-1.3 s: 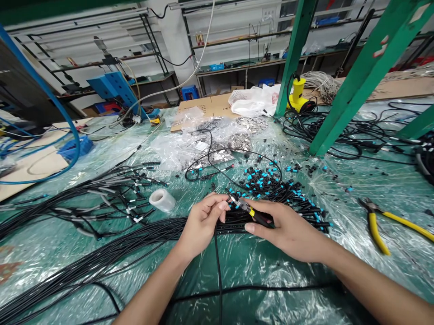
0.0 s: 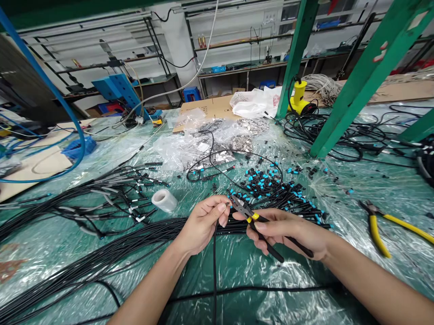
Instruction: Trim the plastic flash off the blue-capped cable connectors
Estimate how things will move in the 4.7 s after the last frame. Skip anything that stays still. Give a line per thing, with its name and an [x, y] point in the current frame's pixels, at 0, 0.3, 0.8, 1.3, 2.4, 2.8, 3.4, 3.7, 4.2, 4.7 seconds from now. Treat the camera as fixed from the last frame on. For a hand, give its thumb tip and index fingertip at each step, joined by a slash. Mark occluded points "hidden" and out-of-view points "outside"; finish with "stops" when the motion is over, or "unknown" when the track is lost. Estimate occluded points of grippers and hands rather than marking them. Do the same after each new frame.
black-handled cutters with yellow collars: [254, 219] [255, 210] [255, 206] [253, 206] [249, 207] [250, 207] [252, 209] [250, 211] [251, 214] [252, 217]
black cable with blue-capped connector: [215, 253] [216, 252] [230, 252] [226, 252] [225, 251] [225, 252] [211, 256] [206, 257] [205, 259] [206, 261]
left hand: [227, 204]/[231, 205] [226, 202]/[230, 203] [227, 203]/[228, 195] [231, 204]/[230, 197] [233, 207]/[229, 201] [233, 207]/[229, 201] [229, 206]/[230, 205] [228, 208]/[230, 209] [229, 210]/[230, 211] [228, 212]/[231, 214]
right hand: [257, 227]/[248, 236] [254, 218]/[238, 208] [252, 214]/[246, 187] [255, 209]/[245, 190] [250, 212]/[243, 189] [250, 212]/[243, 190] [255, 209]/[242, 195] [253, 212]/[240, 198] [253, 220]/[240, 201] [253, 225]/[241, 206]

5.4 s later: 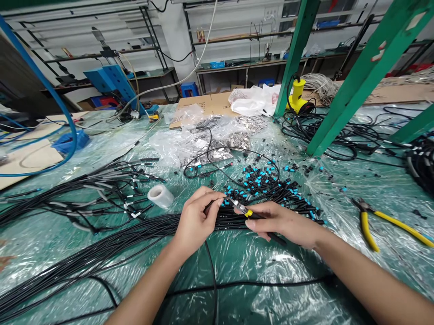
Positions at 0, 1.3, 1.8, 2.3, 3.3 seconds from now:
black-handled cutters with yellow collars: [250, 213] [249, 209] [243, 214] [272, 182] [293, 170]
black cable with blue-capped connector: [210, 255] [213, 252] [215, 250] [224, 251] [275, 252]
left hand: [221, 201]/[228, 197] [214, 196]/[220, 189] [213, 191]/[216, 191] [221, 191]/[222, 189] [275, 174]/[268, 173]
right hand: [247, 225]/[235, 222] [242, 219]/[236, 192] [240, 222]/[229, 217] [268, 187]/[265, 168] [294, 175]/[289, 156]

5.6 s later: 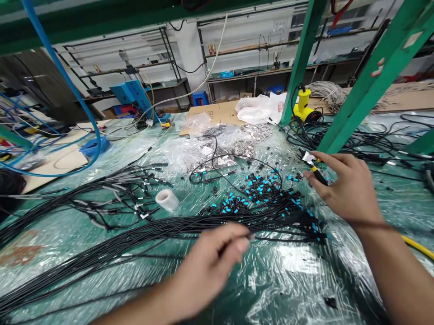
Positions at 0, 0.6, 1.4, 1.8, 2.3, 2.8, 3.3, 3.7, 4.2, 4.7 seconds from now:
black-handled cutters with yellow collars: [315, 168] [304, 173] [320, 165] [323, 163] [262, 198] [233, 223] [234, 224] [235, 223] [234, 224] [238, 234]
black cable with blue-capped connector: [250, 237] [188, 138] [229, 181] [284, 179] [222, 194] [201, 208] [203, 215] [204, 218] [203, 220] [192, 198]
left hand: [246, 244]/[249, 249] [188, 141]/[189, 147] [247, 204]/[247, 210] [296, 183]/[293, 182] [221, 195]/[228, 195] [209, 204]/[216, 203] [210, 210]/[218, 203] [212, 214]/[219, 205] [210, 215]/[218, 206] [219, 220]/[227, 214]
right hand: [307, 172]/[312, 154] [297, 178]/[301, 158] [310, 168]/[316, 150] [309, 166]/[317, 151] [258, 211]/[253, 205] [231, 243]/[230, 236] [231, 244]/[231, 221] [231, 243]/[232, 218] [229, 240]/[231, 218] [236, 246]/[238, 245]

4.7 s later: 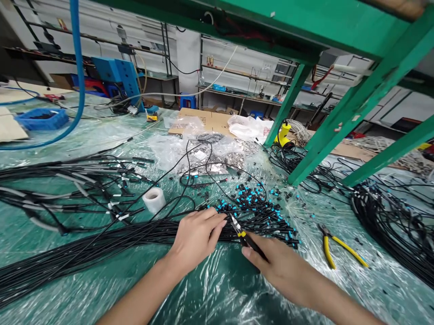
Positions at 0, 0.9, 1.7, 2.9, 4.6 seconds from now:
black-handled cutters with yellow collars: [243, 237] [240, 232] [259, 302] [253, 297] [256, 303]
black cable with blue-capped connector: [195, 200] [193, 202] [195, 259] [195, 259] [196, 255]
left hand: [223, 224]/[228, 219] [220, 221]/[225, 218] [231, 289]/[239, 290] [227, 288]/[234, 290] [224, 284]/[234, 284]
right hand: [245, 247]/[241, 248] [243, 238]/[250, 253] [267, 318]/[262, 317] [264, 300]/[259, 317] [260, 313]/[262, 317]

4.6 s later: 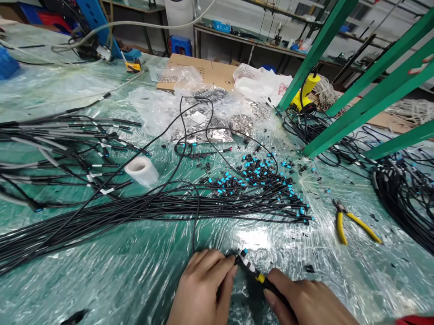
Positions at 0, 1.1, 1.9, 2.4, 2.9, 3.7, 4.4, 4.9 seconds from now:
black-handled cutters with yellow collars: [262, 279] [259, 277] [259, 279] [258, 284] [250, 249] [237, 193] [252, 168] [239, 187]
black cable with blue-capped connector: [195, 235] [192, 236] [191, 238] [190, 240] [192, 247] [190, 141] [222, 194] [215, 181]
left hand: [228, 266]/[239, 266] [227, 270]/[236, 267] [226, 269]/[235, 264] [226, 272]/[235, 266] [231, 292]/[247, 286] [219, 168]/[220, 171] [228, 170]/[229, 159] [217, 185]/[217, 177]
right hand: [266, 290]/[267, 290] [266, 290]/[267, 293] [264, 290]/[265, 293] [264, 299]/[261, 300] unknown

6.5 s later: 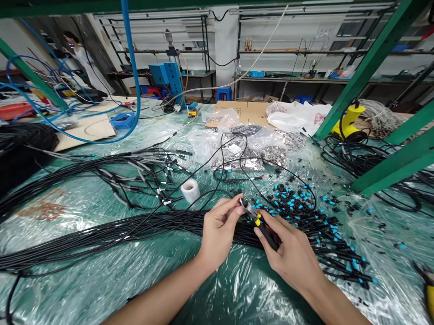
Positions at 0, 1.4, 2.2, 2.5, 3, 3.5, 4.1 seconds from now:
black-handled cutters with yellow collars: [260, 223] [262, 222] [258, 229] [260, 229] [262, 224] [259, 228] [262, 232]
black cable with blue-capped connector: [240, 202] [242, 203] [235, 211] [237, 210] stops
left hand: [243, 208]/[245, 196] [239, 202]/[244, 197] [238, 200]/[245, 206] [240, 198]/[246, 206] [238, 201]/[243, 217] [237, 200]/[244, 205] [236, 196]/[247, 204]
right hand: [260, 231]/[255, 212] [264, 231]/[261, 206] [258, 243]/[248, 223] [261, 243]/[249, 230] [263, 236]/[261, 208] [260, 241]/[255, 217] [262, 247]/[249, 227]

